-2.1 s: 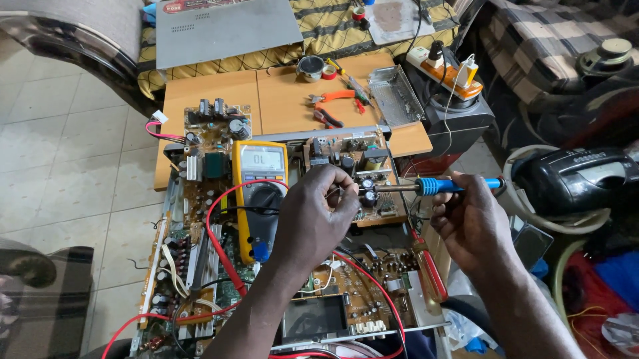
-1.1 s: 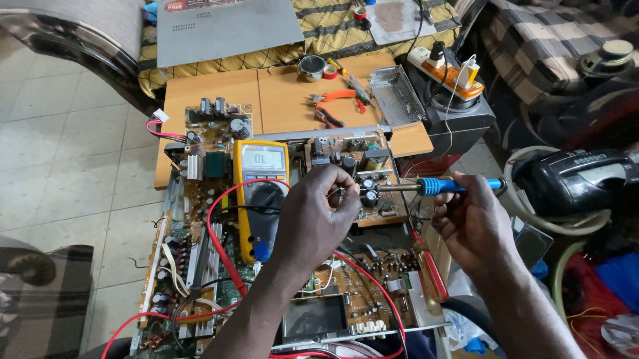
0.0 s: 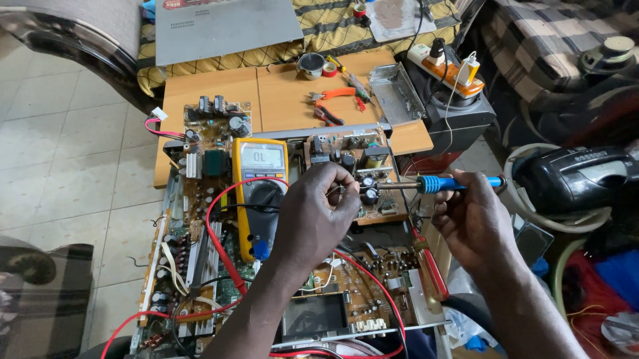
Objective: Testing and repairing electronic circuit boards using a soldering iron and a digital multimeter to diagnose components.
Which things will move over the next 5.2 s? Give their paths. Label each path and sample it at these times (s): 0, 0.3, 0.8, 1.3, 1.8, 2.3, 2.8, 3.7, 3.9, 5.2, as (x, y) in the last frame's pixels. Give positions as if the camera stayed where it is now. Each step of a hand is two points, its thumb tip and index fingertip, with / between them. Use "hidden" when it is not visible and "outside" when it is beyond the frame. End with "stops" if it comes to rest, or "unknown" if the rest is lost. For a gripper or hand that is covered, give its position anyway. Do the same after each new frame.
blue soldering iron: (429, 184) (428, 184) (429, 184) (421, 188) (412, 192) (413, 192) (413, 192) (411, 192) (411, 193) (402, 175)
thin solder wire: (336, 188) (337, 188) (336, 189) (308, 253) (296, 285) stops
left hand: (353, 189)/(355, 193) (353, 189)/(355, 192) (349, 186)/(352, 190) (334, 241)/(310, 248) (309, 283)/(285, 299) stops
right hand: (458, 174)/(445, 180) (458, 174)/(447, 182) (457, 175)/(447, 184) (446, 178)/(440, 189) (438, 186)/(431, 196) (438, 186)/(430, 197) (436, 184)/(424, 199) (433, 185)/(422, 201) (432, 185)/(422, 200) (449, 176)/(425, 181)

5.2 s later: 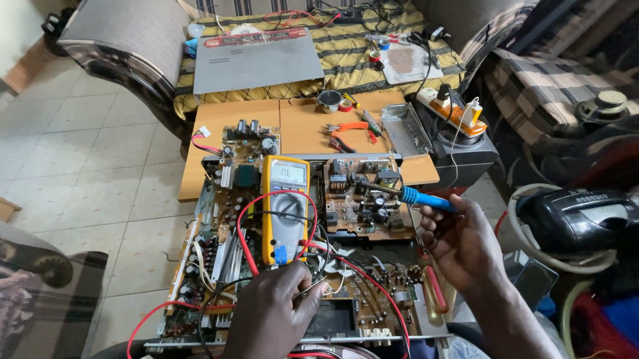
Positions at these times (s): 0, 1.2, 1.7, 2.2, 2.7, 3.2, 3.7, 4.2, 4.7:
blue soldering iron: (411, 196) (379, 197) (393, 198) (404, 220) (382, 186) (375, 175) (358, 174) (348, 175) (350, 173)
right hand: (453, 199)/(432, 203) (425, 196)/(417, 210) (433, 204)/(430, 209) (443, 201)/(465, 199) (423, 219)/(426, 196) (403, 219)/(416, 218) (372, 213)/(391, 200) (351, 234)/(370, 230) (371, 223)/(389, 208)

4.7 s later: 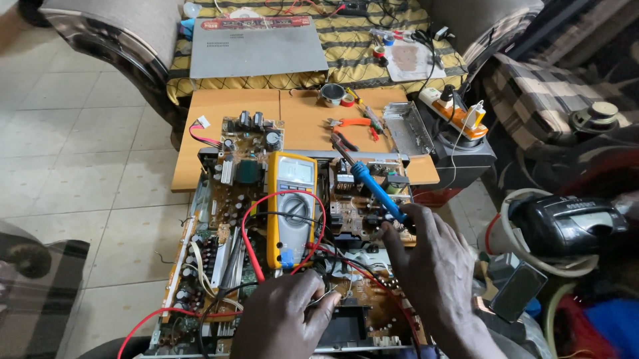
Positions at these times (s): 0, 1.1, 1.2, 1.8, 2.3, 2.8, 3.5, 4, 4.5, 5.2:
blue soldering iron: (363, 175) (415, 155) (407, 158) (389, 143) (400, 170) (401, 176) (398, 181) (398, 179) (413, 164) (418, 163)
red multimeter probe with lead: (254, 259) (254, 259) (254, 259) (254, 259) (254, 259) (255, 266) (270, 257) (268, 255) (270, 259) (270, 260)
left hand: (337, 298)/(312, 306) (337, 298)/(312, 305) (337, 298)/(313, 305) (337, 298)/(313, 305) (337, 298)/(316, 303) (349, 274)/(337, 239) (355, 266)/(350, 246) (359, 258)/(347, 248) (358, 234)/(368, 198) (382, 243)/(400, 196)
right hand: (384, 228)/(403, 213) (434, 208)/(438, 205) (429, 208)/(433, 206) (417, 192)/(412, 189) (446, 201)/(442, 196) (444, 205)/(441, 198) (429, 216)/(426, 202) (424, 215)/(423, 200) (434, 207)/(432, 198) (440, 200)/(437, 201)

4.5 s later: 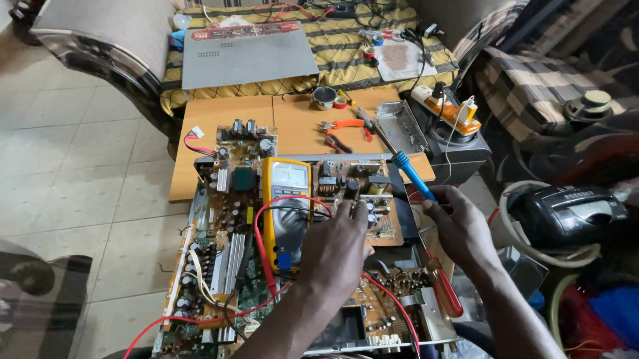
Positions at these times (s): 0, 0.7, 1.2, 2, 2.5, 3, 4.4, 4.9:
blue soldering iron: (403, 163) (407, 162) (412, 163) (425, 168) (414, 161) (425, 164) (394, 188) (388, 192)
small brown circuit board: (357, 199) (370, 199) (370, 201) (368, 202) (368, 202) (373, 199) (363, 177) (369, 179)
red multimeter probe with lead: (266, 264) (265, 266) (260, 276) (262, 276) (271, 270) (275, 272) (282, 272) (280, 273)
left hand: (352, 235)/(360, 199) (376, 243)/(391, 195) (353, 235)/(335, 219) (343, 243)/(321, 226) (320, 235)/(328, 224) (322, 232)/(330, 226) (331, 239)/(342, 208) (346, 241)/(346, 208)
right hand: (425, 204)/(424, 196) (430, 198)/(428, 198) (425, 198)/(427, 202) (417, 221)/(423, 210) (405, 205)/(410, 192) (406, 199)/(413, 194) (411, 221)/(415, 211) (403, 225)/(409, 217)

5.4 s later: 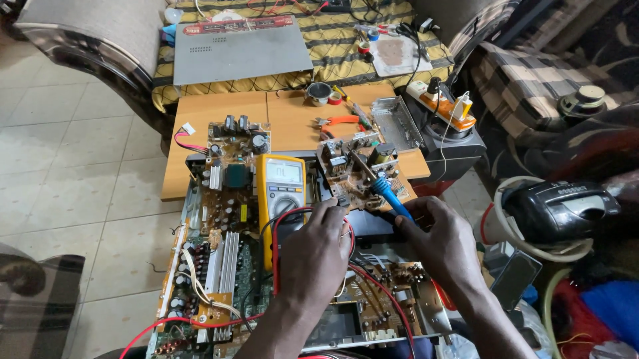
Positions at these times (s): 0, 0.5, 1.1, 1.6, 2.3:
left hand: (347, 233)/(342, 207) (348, 235)/(344, 211) (347, 236)/(342, 209) (348, 232)/(345, 211) (354, 216)/(350, 222)
right hand: (396, 220)/(404, 210) (390, 213)/(400, 201) (397, 215)/(404, 202) (398, 215)/(408, 196) (425, 192)/(427, 197)

